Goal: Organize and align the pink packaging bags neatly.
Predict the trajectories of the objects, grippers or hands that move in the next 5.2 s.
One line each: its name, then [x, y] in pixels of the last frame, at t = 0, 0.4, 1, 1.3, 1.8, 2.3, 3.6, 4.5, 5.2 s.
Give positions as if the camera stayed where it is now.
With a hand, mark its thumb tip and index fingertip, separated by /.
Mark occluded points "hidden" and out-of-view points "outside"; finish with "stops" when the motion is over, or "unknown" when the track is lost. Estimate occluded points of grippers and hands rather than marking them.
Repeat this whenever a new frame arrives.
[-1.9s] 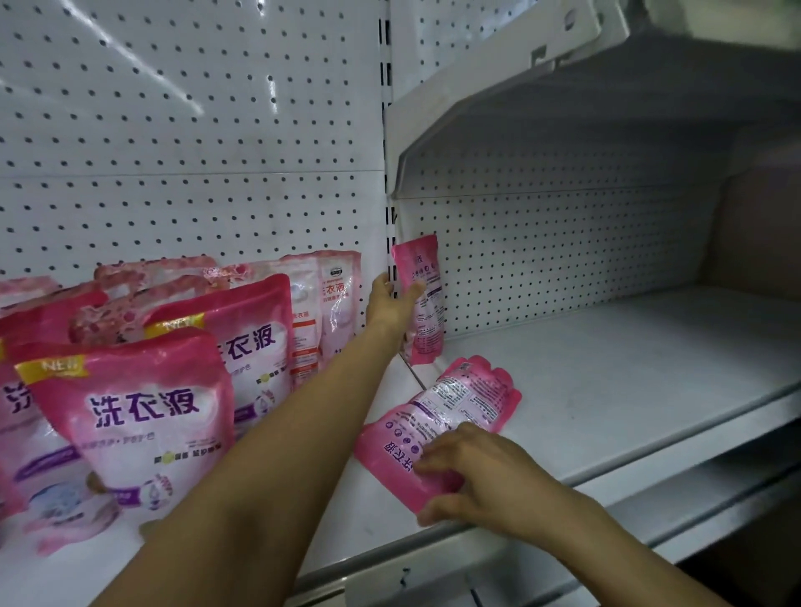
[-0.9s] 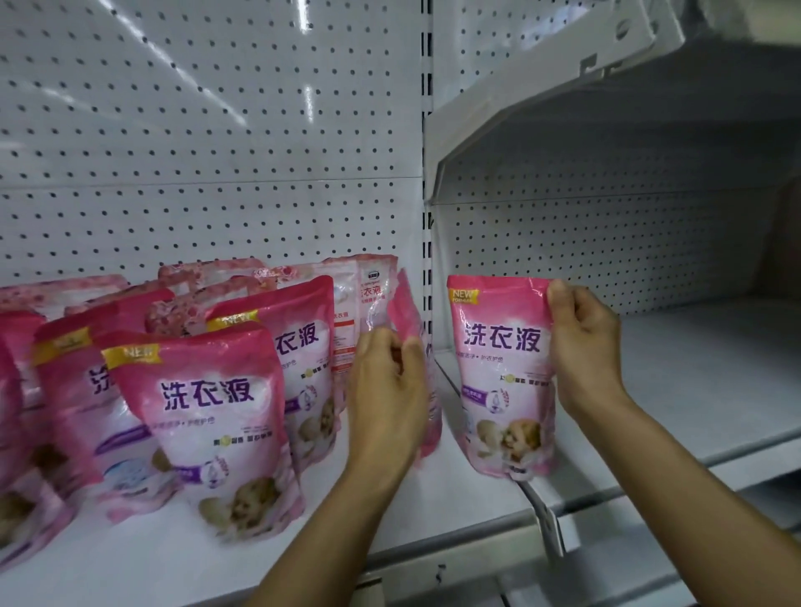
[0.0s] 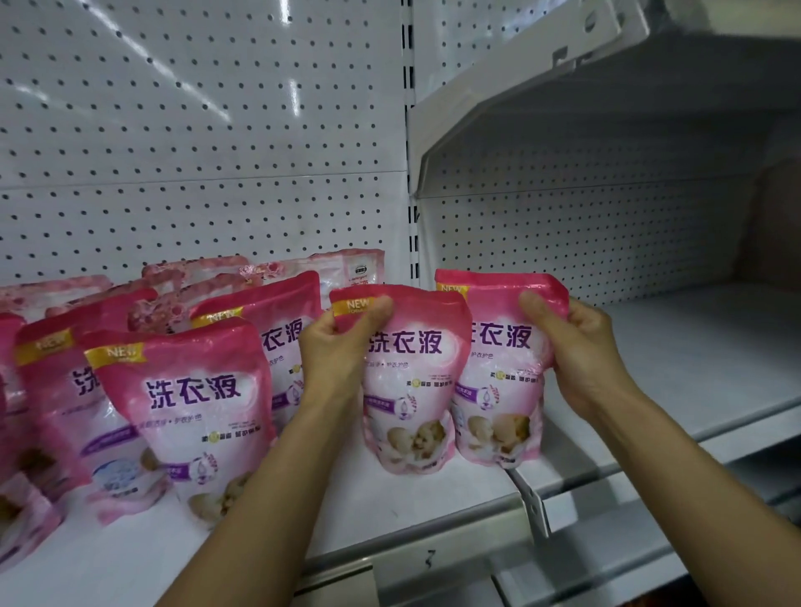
pink laundry detergent pouch: [408, 378] [394, 382] [397, 408] [390, 444] outside hidden outside outside outside
pink laundry detergent pouch: [501, 365] [505, 365] [519, 369] [535, 457] outside hidden outside outside outside
left hand: [396, 301]/[383, 313] [397, 354]/[384, 350] [411, 397]/[358, 351] [393, 430]/[340, 370] outside unknown
right hand: [524, 293]/[521, 305] [493, 393]/[501, 362] [512, 376]/[535, 349] [533, 473]/[559, 420] outside unknown

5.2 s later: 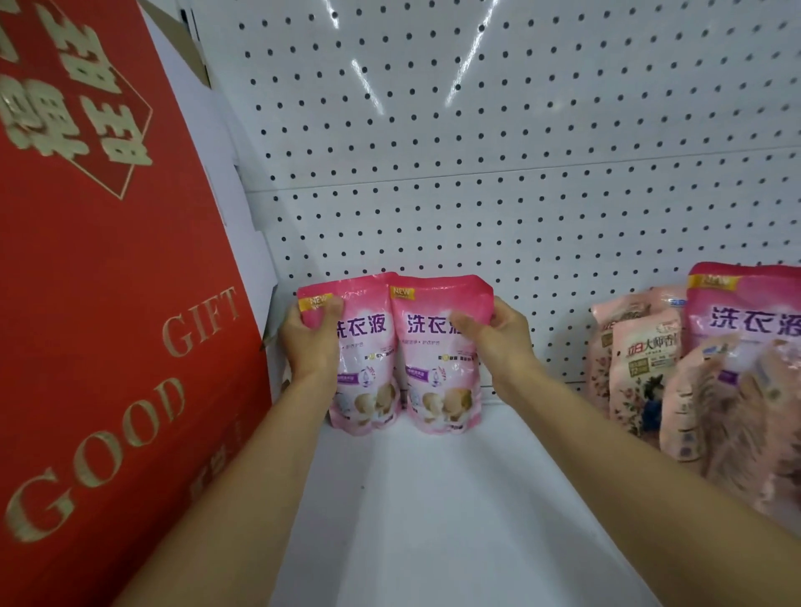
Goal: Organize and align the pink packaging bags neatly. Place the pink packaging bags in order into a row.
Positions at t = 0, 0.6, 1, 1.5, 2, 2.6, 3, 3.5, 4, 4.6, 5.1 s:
small peach floral pouch: [692, 407] [692, 407] [683, 355] [611, 392] outside hidden outside outside outside stops
small peach floral pouch: [757, 426] [757, 426] [700, 425] [656, 489] outside hidden hidden outside outside outside outside
left hand: [343, 298]/[328, 298] [642, 416]/[629, 379] [718, 431]/[685, 395] [666, 450]/[637, 423] outside unknown
right hand: [452, 315]/[459, 304] [765, 462]/[795, 427] [720, 539]/[683, 450] [703, 507]/[703, 482] outside unknown

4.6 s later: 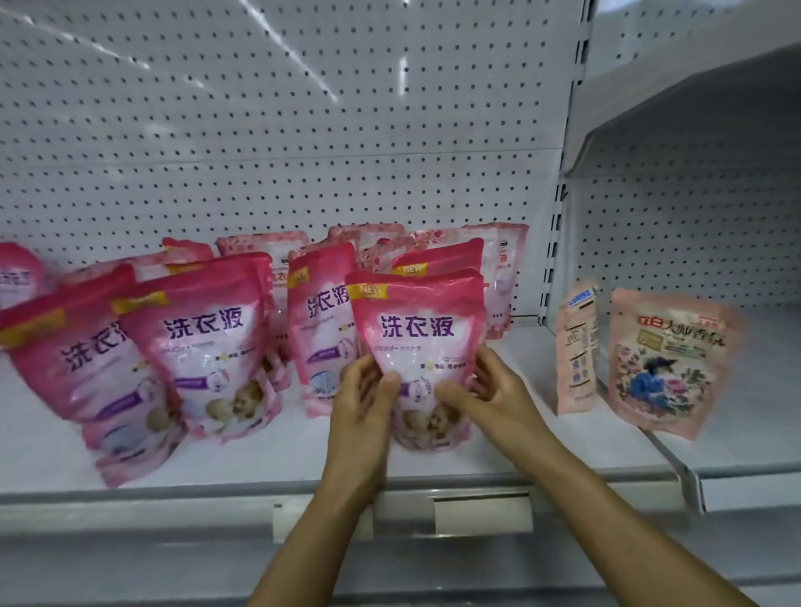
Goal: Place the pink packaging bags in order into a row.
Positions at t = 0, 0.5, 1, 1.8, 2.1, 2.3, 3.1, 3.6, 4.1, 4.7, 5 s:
pink laundry detergent pouch: [419, 358] [436, 360] [446, 350] [238, 469] outside outside outside [7, 313] [59, 295] [62, 298] [63, 291]
pink laundry detergent pouch: [325, 325] [326, 327] [315, 339] [47, 548] outside outside outside outside outside outside outside
left hand: [397, 371]/[391, 357] [314, 325]/[318, 331] [284, 314]/[298, 332] outside outside outside outside outside outside outside outside
right hand: [435, 389]/[445, 346] [460, 359]/[456, 350] [481, 317]/[487, 356] [274, 419]/[289, 472] outside outside outside/[8, 305] [12, 262]/[8, 266] [60, 255]/[55, 259] [62, 256]/[71, 251] [91, 285]/[100, 237]

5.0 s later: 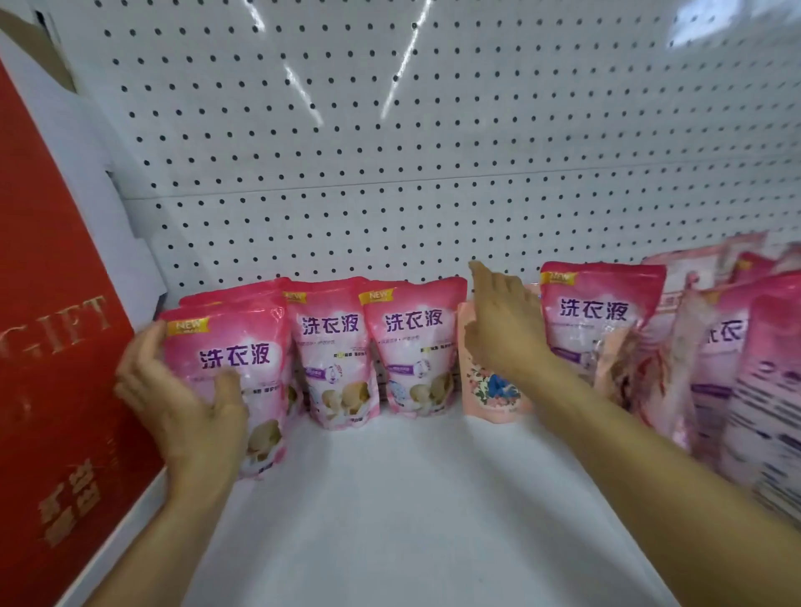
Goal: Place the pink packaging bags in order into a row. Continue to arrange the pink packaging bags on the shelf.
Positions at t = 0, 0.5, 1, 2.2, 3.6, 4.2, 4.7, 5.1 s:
pink laundry detergent pouch: [766, 319] [766, 319] [766, 319] [766, 319] [766, 319] outside outside outside
small peach floral pouch: [491, 373] [491, 373] [498, 356] [661, 555] outside outside stops
small peach floral pouch: hidden [502, 411] [552, 435] outside outside outside stops
left hand: [224, 374]/[164, 330] [469, 337]/[485, 319] [487, 319]/[492, 307] [700, 487]/[715, 489] outside outside outside outside
right hand: [481, 327]/[476, 266] [513, 400]/[504, 405] [573, 419]/[557, 415] outside outside outside outside outside

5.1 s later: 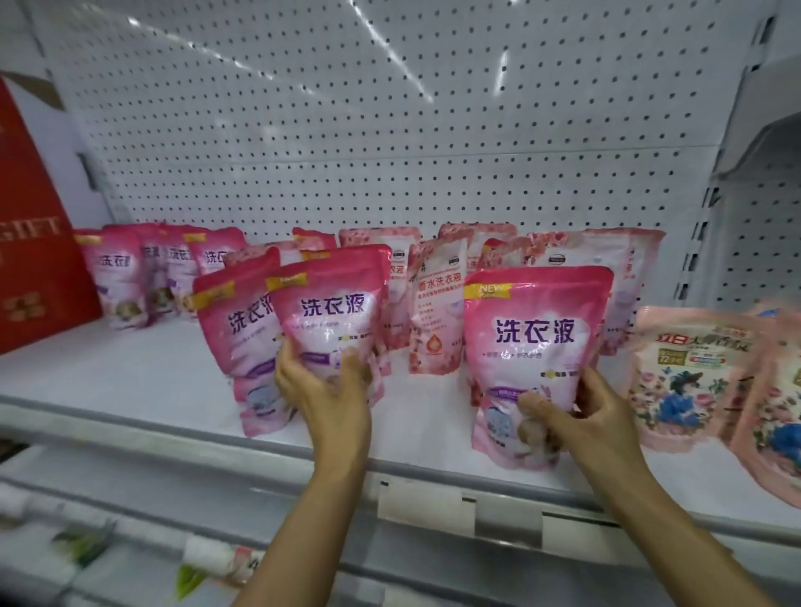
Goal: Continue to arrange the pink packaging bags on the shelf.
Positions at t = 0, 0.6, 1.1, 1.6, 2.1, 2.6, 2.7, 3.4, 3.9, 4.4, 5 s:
pink laundry detergent pouch: [532, 365] [524, 363] [523, 376] [364, 447] [22, 456] [114, 302] [133, 291] [146, 285] [75, 251] [155, 282] [153, 284]
pink laundry detergent pouch: [335, 325] [358, 333] [375, 388] [227, 467] outside outside outside [57, 309] [143, 298] [218, 287] [214, 284]
left hand: [348, 348]/[293, 334] [360, 333]/[354, 328] [362, 367]/[351, 350] [198, 449]/[191, 424] outside outside outside [29, 290]/[30, 282] [95, 263]/[97, 255] [158, 318]/[155, 259] [152, 321]/[174, 285]
right hand: [522, 401]/[541, 368] [522, 374]/[541, 343] [523, 376]/[543, 342] [356, 457]/[379, 409] outside/[35, 426] [94, 303]/[114, 287] [115, 289]/[135, 277] [143, 273]/[166, 258] [123, 307]/[142, 294] [192, 296]/[207, 285] [182, 314]/[192, 292]

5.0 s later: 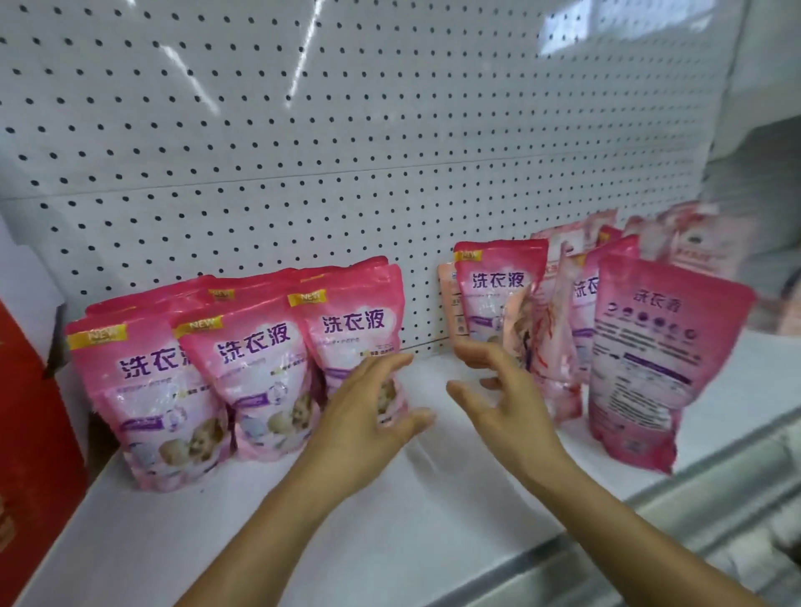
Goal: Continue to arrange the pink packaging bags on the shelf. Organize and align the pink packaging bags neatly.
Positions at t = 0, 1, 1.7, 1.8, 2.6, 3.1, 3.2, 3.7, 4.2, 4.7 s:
pink laundry detergent pouch: [498, 294] [498, 294] [504, 296] [511, 293] [547, 280] [547, 280] [547, 280] hidden hidden hidden
small peach floral pouch: [518, 328] [515, 410] [610, 412] [615, 407] [620, 395] [660, 389] [705, 400] outside outside outside
small peach floral pouch: [451, 300] [451, 300] [451, 300] [451, 300] [478, 307] [501, 352] [544, 375] outside outside outside
left hand: [437, 408]/[417, 348] [491, 371]/[499, 372] [546, 334]/[474, 305] [546, 329]/[495, 304] [467, 312]/[467, 311] [480, 339]/[488, 328] [519, 357]/[529, 348] outside outside outside/[786, 284]
right hand: [449, 383]/[453, 347] [563, 430]/[569, 363] [624, 410]/[634, 406] [627, 398]/[635, 394] [631, 386]/[633, 376] [695, 387]/[701, 373] [753, 399]/[766, 387] outside outside outside

